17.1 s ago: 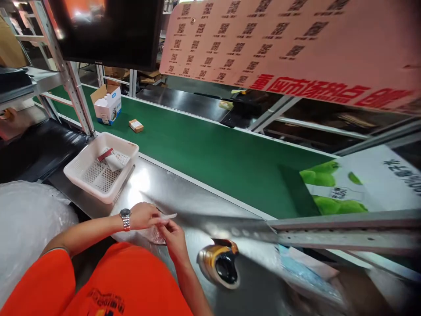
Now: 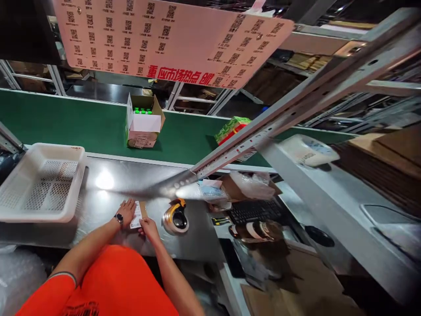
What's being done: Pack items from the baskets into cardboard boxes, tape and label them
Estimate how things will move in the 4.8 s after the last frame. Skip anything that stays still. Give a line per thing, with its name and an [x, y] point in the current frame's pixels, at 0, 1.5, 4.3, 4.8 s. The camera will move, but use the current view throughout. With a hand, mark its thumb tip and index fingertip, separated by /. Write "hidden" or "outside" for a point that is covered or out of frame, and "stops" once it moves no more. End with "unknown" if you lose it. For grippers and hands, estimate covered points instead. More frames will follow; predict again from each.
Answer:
small brown cardboard box: [137, 215] [141, 207] [145, 128] [145, 128]
white shipping label: [136, 215] [142, 205] hidden [145, 127]
carton of green-capped bottles: [144, 121] [144, 121] [126, 125] [122, 128]
left hand: [134, 214]/[137, 206] [131, 193]/[140, 199] unknown
right hand: [139, 219]/[141, 222] [145, 221]/[142, 214] [128, 126]/[130, 127] [128, 134]/[127, 138]

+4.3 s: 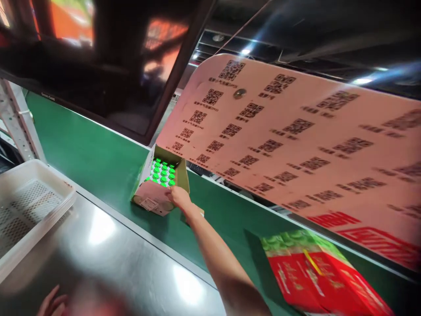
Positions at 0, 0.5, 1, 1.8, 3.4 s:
carton of green-capped bottles: [160, 183] [152, 194] [142, 268] outside outside
right hand: [167, 194]/[168, 194] [167, 214]/[164, 218] outside outside unknown

